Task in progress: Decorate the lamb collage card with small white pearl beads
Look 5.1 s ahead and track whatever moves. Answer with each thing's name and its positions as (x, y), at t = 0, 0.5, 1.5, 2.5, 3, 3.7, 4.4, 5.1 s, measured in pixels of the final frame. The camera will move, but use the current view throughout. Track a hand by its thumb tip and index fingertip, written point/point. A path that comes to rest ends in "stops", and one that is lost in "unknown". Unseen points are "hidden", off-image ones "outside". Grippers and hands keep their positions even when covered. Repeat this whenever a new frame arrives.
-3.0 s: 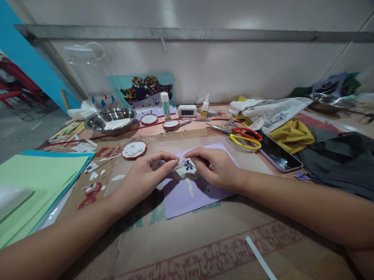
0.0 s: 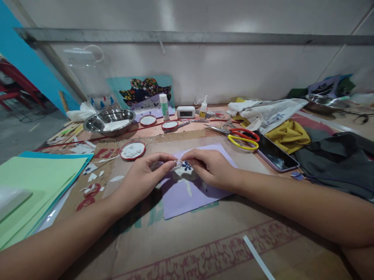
strip of white pearl beads: (178, 164) (176, 161) (171, 153) (166, 165) (167, 166) (167, 163) (167, 160) (166, 160)
red and yellow handled scissors: (234, 137) (234, 137) (219, 133) (197, 157) stops
left hand: (175, 162)/(177, 162) (174, 159)/(174, 159) (171, 151)/(169, 153) (169, 159)/(171, 158) (169, 160)/(174, 158) unknown
right hand: (190, 163)/(181, 163) (202, 135)/(204, 138) (210, 145)/(209, 119) (193, 170)/(192, 152) (194, 169)/(192, 153) (194, 169)/(193, 152) (193, 170)/(192, 152) (195, 167)/(193, 152)

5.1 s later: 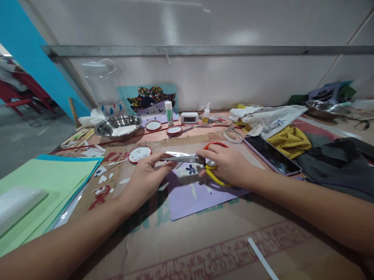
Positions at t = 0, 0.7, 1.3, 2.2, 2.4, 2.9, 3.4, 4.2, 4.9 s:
strip of white pearl beads: (172, 163) (177, 162) (179, 166) (183, 169) (185, 164) (183, 176) (183, 176) (183, 173) (181, 175)
red and yellow handled scissors: (202, 160) (217, 136) (230, 137) (236, 140) stops
left hand: (176, 161)/(179, 159) (174, 156)/(175, 155) (174, 158)/(178, 152) (178, 165)/(182, 164) (180, 169)/(183, 164) (183, 171)/(184, 170) (182, 170)/(184, 170) (181, 169)/(187, 157) (179, 168)/(181, 165)
right hand: (200, 171)/(197, 157) (215, 142)/(210, 130) (224, 138)/(221, 138) (183, 167)/(185, 166) (184, 170)/(185, 168) (185, 174)/(183, 176) (185, 173)/(184, 176) (188, 172)/(187, 173) (184, 175)/(186, 175)

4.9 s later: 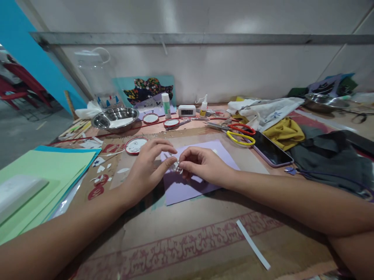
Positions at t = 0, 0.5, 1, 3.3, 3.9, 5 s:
strip of white pearl beads: (176, 164) (178, 156) (178, 160) (172, 163) (166, 165) (166, 163)
left hand: (174, 157)/(175, 155) (175, 158)/(176, 156) (178, 161)/(178, 157) (167, 162)/(165, 166) (165, 160)/(166, 163) (163, 162)/(165, 163)
right hand: (179, 164)/(180, 164) (181, 159)/(178, 159) (180, 160)/(179, 160) (177, 188)/(174, 184) stops

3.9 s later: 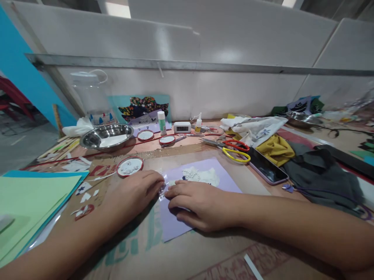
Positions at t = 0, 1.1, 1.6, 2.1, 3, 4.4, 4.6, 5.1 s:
strip of white pearl beads: (162, 189) (162, 187) (161, 183) (159, 186) (157, 189) (156, 189) (156, 186) (154, 185)
red and yellow handled scissors: (228, 149) (228, 149) (224, 148) hidden hidden hidden (218, 146) (220, 150)
left hand: (161, 183)/(162, 185) (159, 185)/(161, 186) (161, 183)/(161, 183) (160, 183)/(161, 182) (159, 181)/(160, 180) (159, 182)/(159, 181) (161, 183)/(160, 182) (169, 183)/(169, 182)
right hand: (178, 217)/(171, 214) (178, 220)/(172, 215) (233, 158)/(218, 146) unknown

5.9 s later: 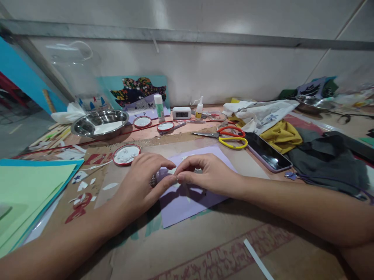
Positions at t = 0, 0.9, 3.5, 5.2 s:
left hand: (174, 177)/(173, 169) (176, 182)/(177, 176) unknown
right hand: (176, 178)/(176, 181) (191, 157)/(191, 159) (170, 192)/(168, 194) unknown

